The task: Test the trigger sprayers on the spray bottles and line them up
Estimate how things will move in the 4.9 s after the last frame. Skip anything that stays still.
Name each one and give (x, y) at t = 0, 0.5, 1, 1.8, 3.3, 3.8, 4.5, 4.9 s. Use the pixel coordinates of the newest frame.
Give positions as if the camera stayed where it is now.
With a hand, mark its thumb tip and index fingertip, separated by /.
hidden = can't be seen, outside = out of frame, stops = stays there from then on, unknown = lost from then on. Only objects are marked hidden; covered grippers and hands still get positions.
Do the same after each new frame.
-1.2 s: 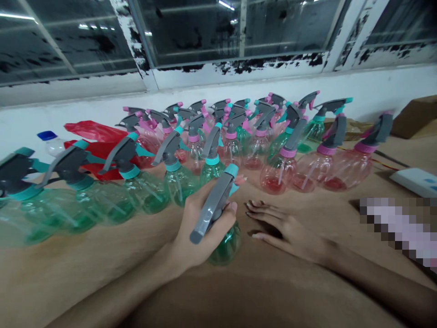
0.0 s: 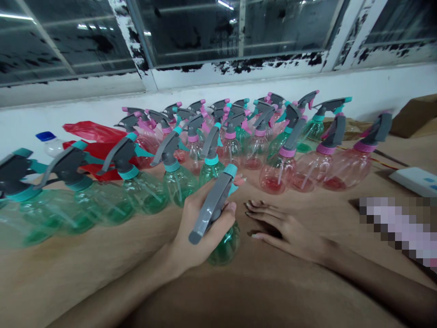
left hand: (233, 204)/(239, 203) (228, 211)/(244, 192) unknown

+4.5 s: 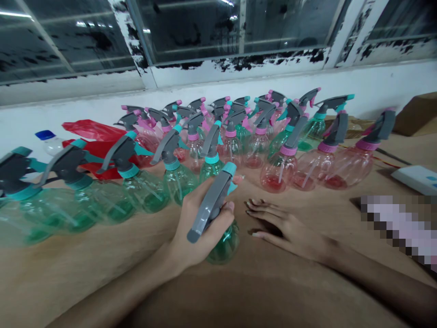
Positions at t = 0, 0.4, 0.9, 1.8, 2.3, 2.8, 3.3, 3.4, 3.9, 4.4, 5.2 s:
green spray bottle with grey and teal trigger: (218, 222) (218, 223) (219, 223) (219, 222) (218, 222) (218, 222) (219, 221) (223, 219) (256, 182) (251, 176) (251, 162)
left hand: (230, 203)/(230, 211) (230, 204)/(232, 211) (230, 203)/(231, 211) (229, 200)/(228, 205) (230, 201)/(230, 207) (230, 201)/(236, 195) (230, 200)/(238, 190) (233, 198)/(241, 189) (268, 162)/(270, 150) (251, 203)/(239, 170) (242, 217)/(242, 198)
right hand: (258, 237)/(247, 212) (258, 236)/(246, 212) (258, 236)/(247, 212) (258, 237)/(247, 212) (257, 236)/(247, 212) (258, 237)/(247, 212) (258, 237)/(247, 211) (258, 240)/(247, 210) (247, 209)/(257, 186) (246, 187)/(255, 168) (280, 169)/(284, 161)

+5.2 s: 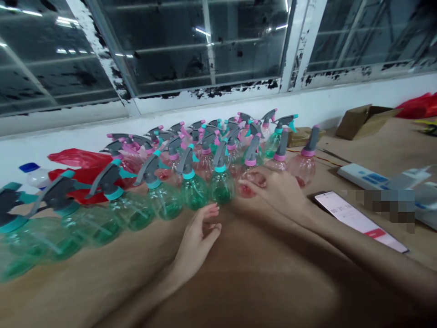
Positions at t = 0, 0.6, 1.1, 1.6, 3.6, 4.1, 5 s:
pink spray bottle with grey and pink trigger: (250, 171) (251, 177) (236, 219) (200, 233) stops
left hand: (218, 224)/(218, 208) (237, 213)/(237, 203) (259, 222)/(252, 188) (207, 218)/(214, 204) (207, 222)/(212, 215) (206, 219)/(210, 218) (206, 217)/(210, 216)
right hand: (243, 180)/(248, 173) (247, 182)/(258, 171) (225, 252)/(234, 224) (233, 262)/(226, 215) (247, 244)/(239, 212) stops

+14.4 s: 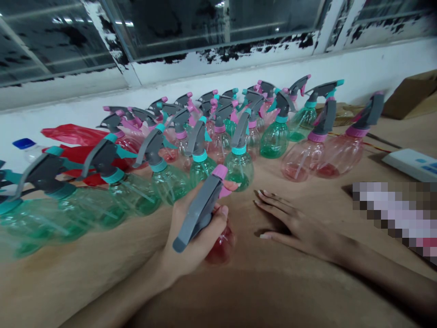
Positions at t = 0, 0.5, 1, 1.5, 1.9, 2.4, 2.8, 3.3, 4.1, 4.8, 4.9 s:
pink spray bottle with grey and pink trigger: (212, 223) (212, 223) (212, 220) (211, 217) (211, 216) (212, 216) (211, 216) (222, 217) (290, 162) (275, 151) (273, 150)

